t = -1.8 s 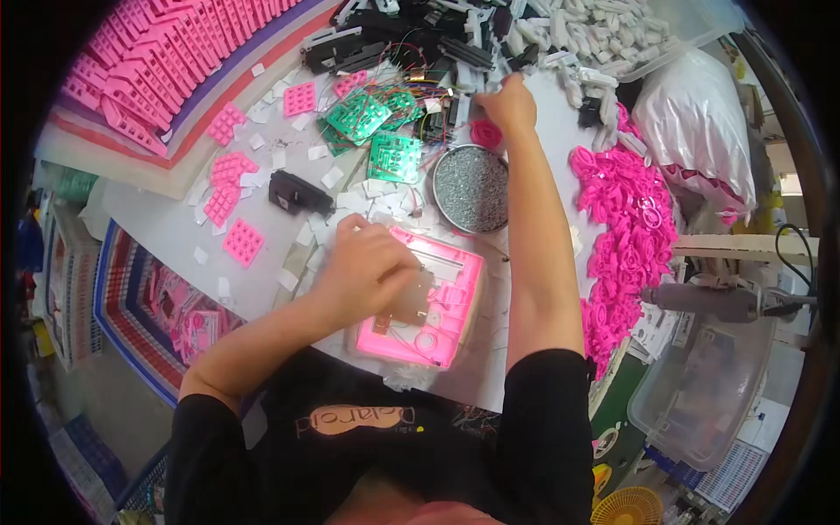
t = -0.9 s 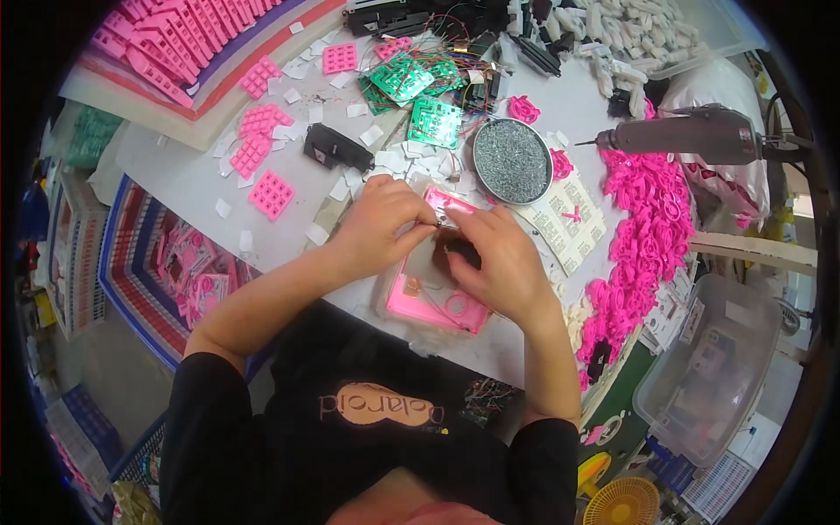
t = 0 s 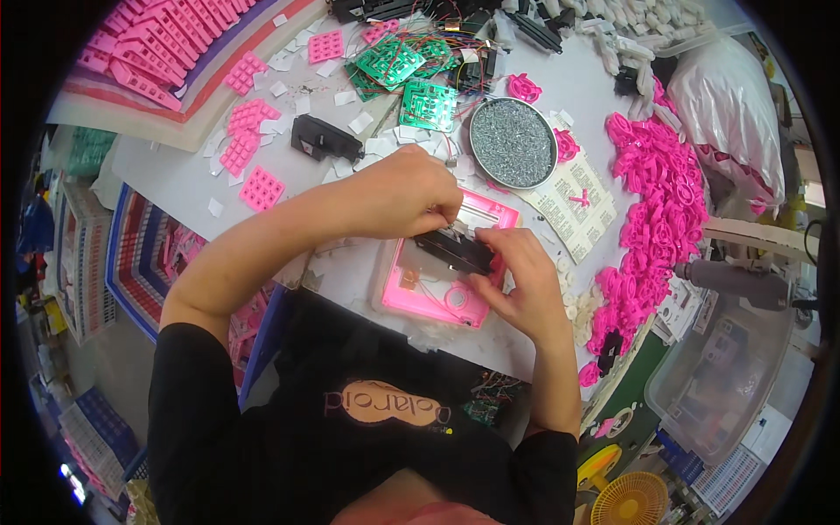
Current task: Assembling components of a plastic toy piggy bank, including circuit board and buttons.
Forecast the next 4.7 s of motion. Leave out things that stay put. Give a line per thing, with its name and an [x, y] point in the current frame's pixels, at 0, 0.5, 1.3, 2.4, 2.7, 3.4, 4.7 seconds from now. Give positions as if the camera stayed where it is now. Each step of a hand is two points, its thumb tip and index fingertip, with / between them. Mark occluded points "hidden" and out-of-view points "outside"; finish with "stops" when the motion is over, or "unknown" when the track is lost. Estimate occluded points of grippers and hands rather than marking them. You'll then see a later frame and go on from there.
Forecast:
black and gray banknote feeder: [454, 251] [447, 254] [434, 257] [447, 256] [448, 253] [446, 257] [453, 252]
left hand: [438, 225]/[440, 219] [431, 232]/[432, 228] [432, 241]/[423, 231] [435, 239]/[426, 230] [435, 238]/[430, 230] [434, 240]/[426, 233] [452, 223]/[441, 215]
right hand: [478, 279]/[481, 235] [475, 277]/[465, 235] [476, 277]/[448, 241] [474, 281]/[462, 231] [466, 280]/[467, 230] [467, 278]/[458, 239] [608, 221]/[622, 195]

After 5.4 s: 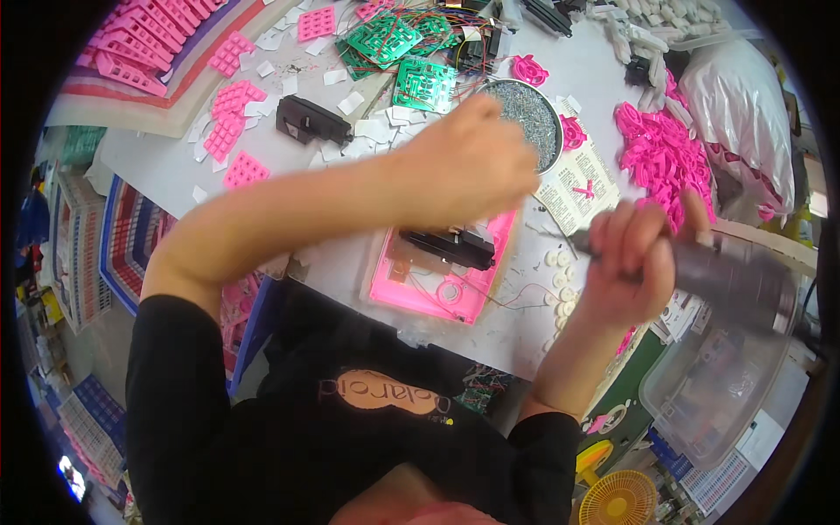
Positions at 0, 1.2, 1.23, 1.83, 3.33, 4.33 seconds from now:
black and gray banknote feeder: [449, 245] [451, 246] [450, 246] [449, 248] [462, 193] [479, 198]
gray electric screwdriver: [693, 269] [600, 324] [598, 323] [605, 302] [723, 294] [656, 317]
left hand: [511, 195]/[503, 186] [429, 268]/[439, 227] [430, 268]/[440, 227] [431, 264]/[438, 230] [496, 126]/[494, 124] [467, 249]/[475, 241]
right hand: [662, 258]/[692, 177] [495, 306]/[521, 246] [492, 305]/[518, 247] [478, 309]/[499, 218] [501, 221]/[511, 192] [588, 328]/[625, 226]

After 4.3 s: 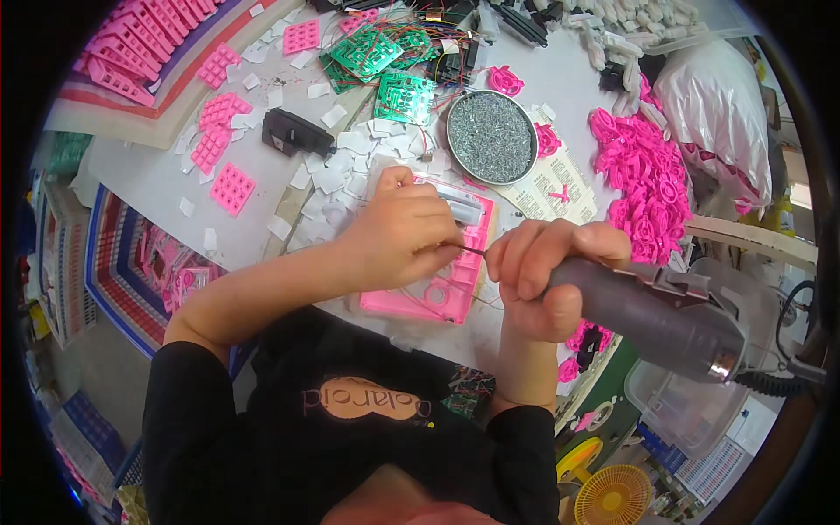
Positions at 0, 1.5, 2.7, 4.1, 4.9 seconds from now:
pink front panel with circuit board: [433, 269] [182, 333] hidden hidden hidden
black and gray banknote feeder: [455, 205] [165, 292] hidden hidden hidden
gray electric screwdriver: [630, 307] [667, 205] stops
left hand: [446, 254]/[453, 246] [157, 301]/[158, 270] [404, 317]/[429, 273] unknown
right hand: [560, 314]/[589, 221] [616, 234]/[623, 241] [453, 257]/[464, 254] [478, 245]/[493, 214] [630, 333]/[635, 326]

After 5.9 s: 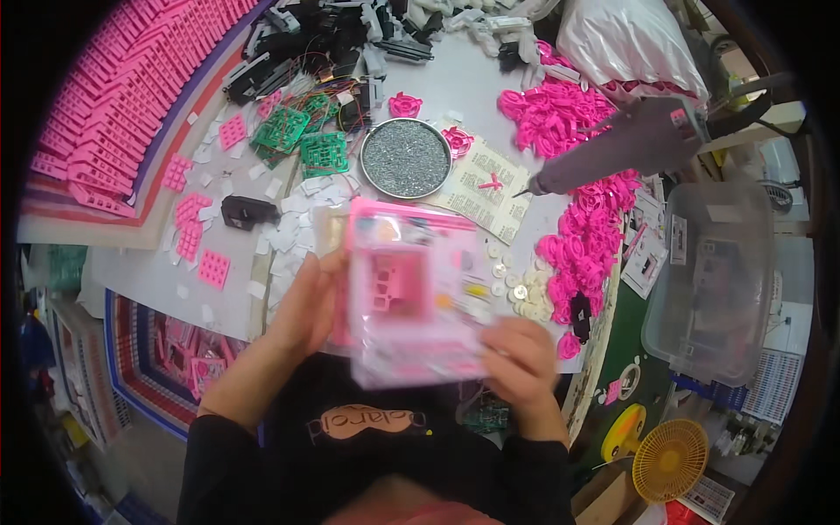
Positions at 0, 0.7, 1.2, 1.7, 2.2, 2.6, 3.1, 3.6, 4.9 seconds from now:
pink front panel with keypad holes: [409, 269] [388, 251] [380, 262] [374, 259] [373, 263] [364, 258] [342, 238] [358, 238] [379, 273]
cartoon printed face sheet: [417, 299] [352, 266] [353, 277] [348, 273] [359, 273] [354, 276] [339, 255] [347, 252] hidden
left hand: [329, 254]/[364, 253] [347, 283]/[288, 219] [349, 289]/[303, 222] [344, 290]/[294, 225] [329, 257]/[301, 212] [296, 225]/[310, 218] [270, 209]/[291, 210] [275, 206]/[304, 221] [325, 326]/[342, 309]
right hand: [483, 359]/[486, 354] [378, 307]/[392, 250] [373, 315]/[389, 254] [366, 326]/[380, 258] [382, 307]/[382, 240] [390, 333]/[384, 263] [393, 319]/[395, 259] [392, 312]/[398, 267] [419, 296]/[416, 264]

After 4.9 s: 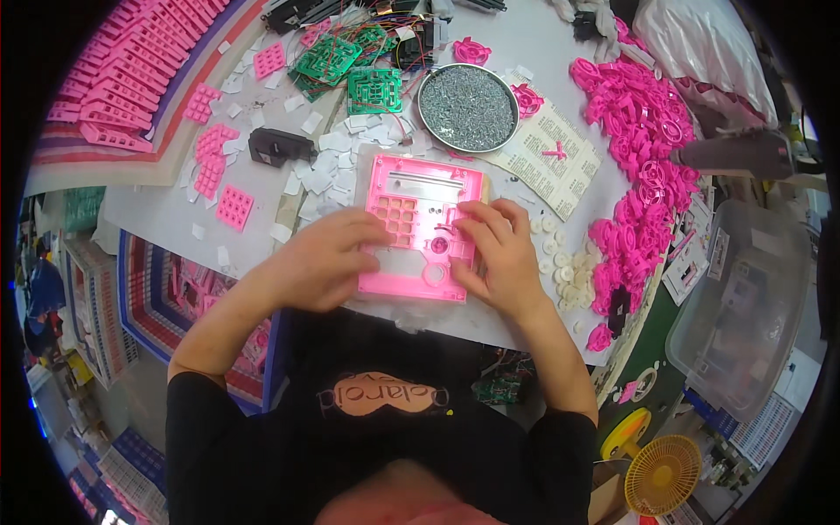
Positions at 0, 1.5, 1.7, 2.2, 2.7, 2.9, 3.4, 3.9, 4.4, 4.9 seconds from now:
gray electric screwdriver: [735, 155] [735, 155] [735, 155] [735, 155] [656, 138] [644, 235] [590, 309] [529, 280] [677, 236] [717, 168]
left hand: [352, 280]/[373, 264] [416, 258]/[426, 236] [417, 258]/[426, 236] [453, 148]/[452, 139] [476, 144]/[470, 140] [450, 235]/[451, 228] [434, 277]/[440, 267] [427, 269]/[431, 259] [320, 182]/[315, 173] [237, 214]/[227, 210]
right hand: [460, 259]/[463, 224] [452, 242]/[454, 229] [454, 238]/[455, 222] [514, 229]/[538, 218] [585, 148]/[582, 68] [569, 246]/[591, 143] [514, 330]/[538, 262] [439, 254]/[465, 234] [615, 225]/[633, 159] [646, 202]/[705, 206]

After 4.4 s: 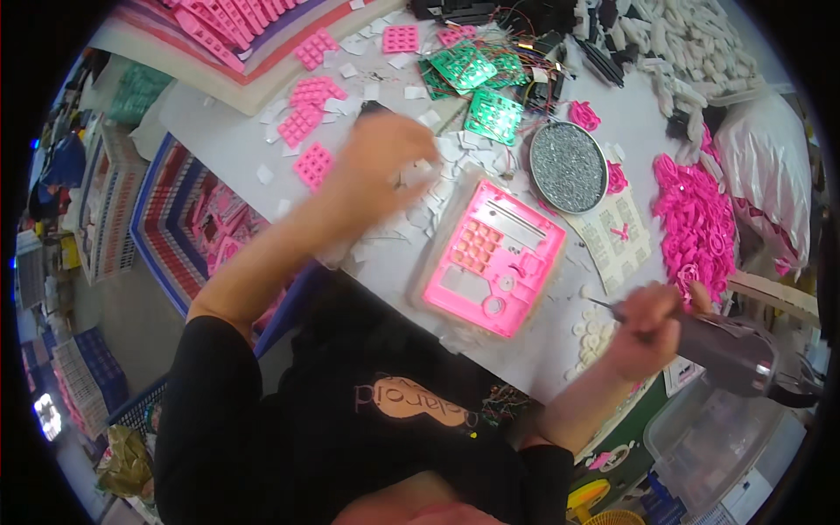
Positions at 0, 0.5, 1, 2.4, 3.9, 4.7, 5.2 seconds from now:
gray electric screwdriver: [709, 344] [753, 304] stops
pink button keypad: [314, 165] [322, 164] [369, 183] hidden [487, 256] stops
green and brown circuit board: [462, 67] [462, 67] [462, 67] [462, 67] [509, 146] [431, 169] [430, 173]
left hand: [423, 182]/[422, 171] [314, 175]/[305, 165] [341, 174]/[346, 172] [411, 207]/[412, 200] [468, 182]/[485, 179] [419, 159]/[447, 158] [422, 166]/[465, 165]
right hand: [666, 321]/[694, 272] [685, 305]/[727, 323] [575, 304]/[593, 287] [442, 310]/[471, 240] [573, 173]/[554, 161] [492, 252]/[484, 237] [473, 234]/[482, 234]

